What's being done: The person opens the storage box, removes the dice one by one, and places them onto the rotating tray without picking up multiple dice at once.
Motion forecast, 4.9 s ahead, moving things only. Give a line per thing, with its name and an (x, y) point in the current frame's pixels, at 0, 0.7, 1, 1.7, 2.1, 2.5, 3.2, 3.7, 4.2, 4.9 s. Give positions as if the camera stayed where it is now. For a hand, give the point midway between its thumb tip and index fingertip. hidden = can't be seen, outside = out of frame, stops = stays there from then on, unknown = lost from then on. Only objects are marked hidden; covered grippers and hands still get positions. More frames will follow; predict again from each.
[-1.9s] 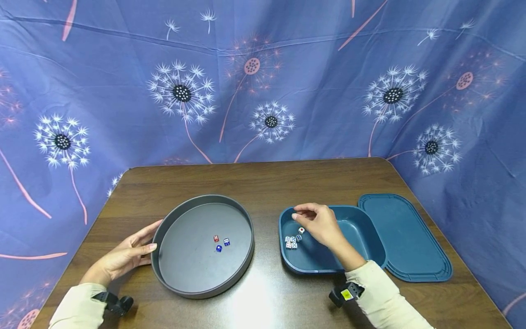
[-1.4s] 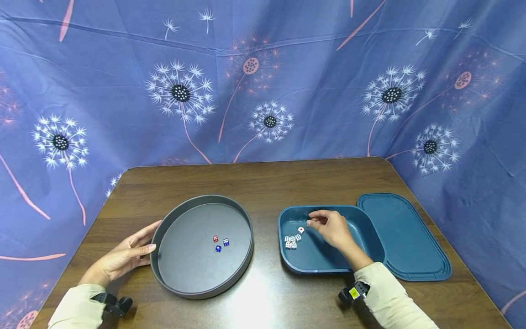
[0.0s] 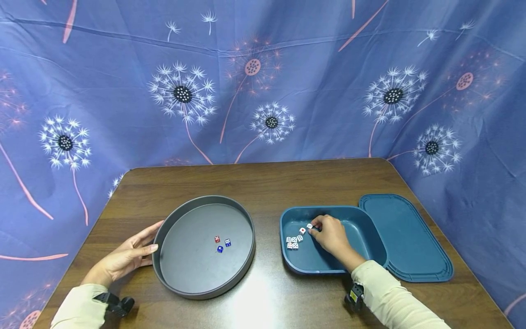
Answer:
white die: (310, 226) (312, 221) (302, 213) (230, 221) (215, 234) (208, 238) (209, 243) stops
right hand: (317, 231) (318, 225) (307, 217) (235, 224) (220, 237) (212, 242) (212, 247) (211, 241) (226, 229) (274, 220)

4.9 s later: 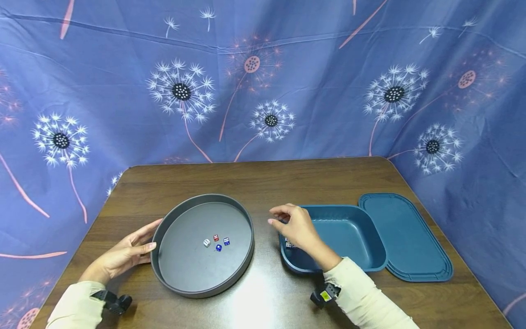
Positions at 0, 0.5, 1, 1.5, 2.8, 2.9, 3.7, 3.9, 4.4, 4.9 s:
white die: (302, 229) (302, 229) (302, 229) (301, 228) (304, 228) (304, 228) (297, 219) (283, 219) (228, 232) (212, 244)
right hand: (274, 219) (300, 224) (307, 228) (307, 230) (310, 232) (310, 233) (302, 224) (287, 224) (232, 236) (214, 249)

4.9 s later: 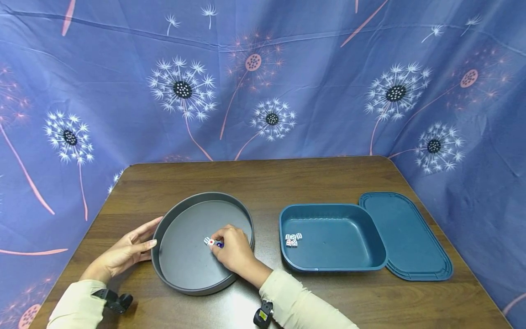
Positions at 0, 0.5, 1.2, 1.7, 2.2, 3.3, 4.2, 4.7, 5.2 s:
white die: (298, 236) (298, 236) (298, 236) (298, 236) (298, 236) (298, 236) (300, 235) (305, 231) (288, 219)
right hand: (214, 247) (212, 252) (212, 249) (220, 241) (254, 231) (304, 238) (305, 240) (310, 234) (291, 223)

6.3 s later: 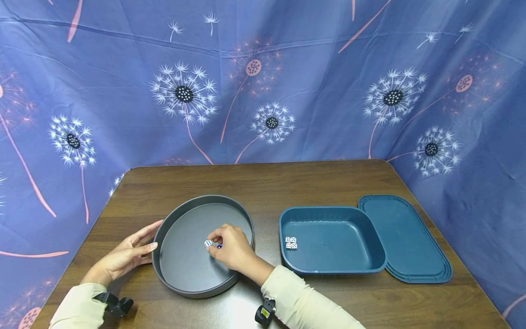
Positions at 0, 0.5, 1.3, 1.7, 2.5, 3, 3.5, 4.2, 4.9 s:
right hand: (211, 248) (204, 254) (206, 246) (216, 236) (280, 226) (299, 240) (302, 248) (302, 251) (306, 245)

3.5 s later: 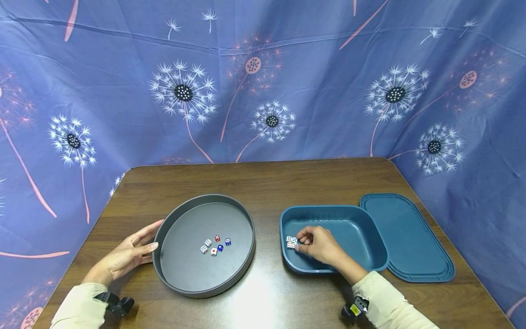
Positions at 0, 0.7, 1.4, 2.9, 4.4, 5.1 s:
white die: (295, 245) (295, 245) (299, 239) (219, 223) (221, 235) (221, 235)
right hand: (302, 247) (303, 250) (307, 244) (224, 226) (225, 233) (249, 222)

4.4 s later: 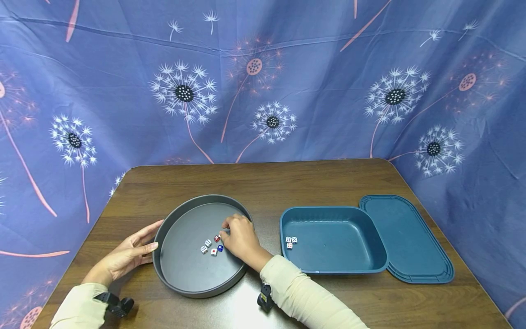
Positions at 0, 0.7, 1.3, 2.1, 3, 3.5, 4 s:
white die: (294, 239) (294, 239) (294, 239) (294, 239) (297, 235) (287, 223) (234, 230)
right hand: (225, 233) (249, 222) (294, 231) (300, 244) (303, 239) (292, 226) (239, 234)

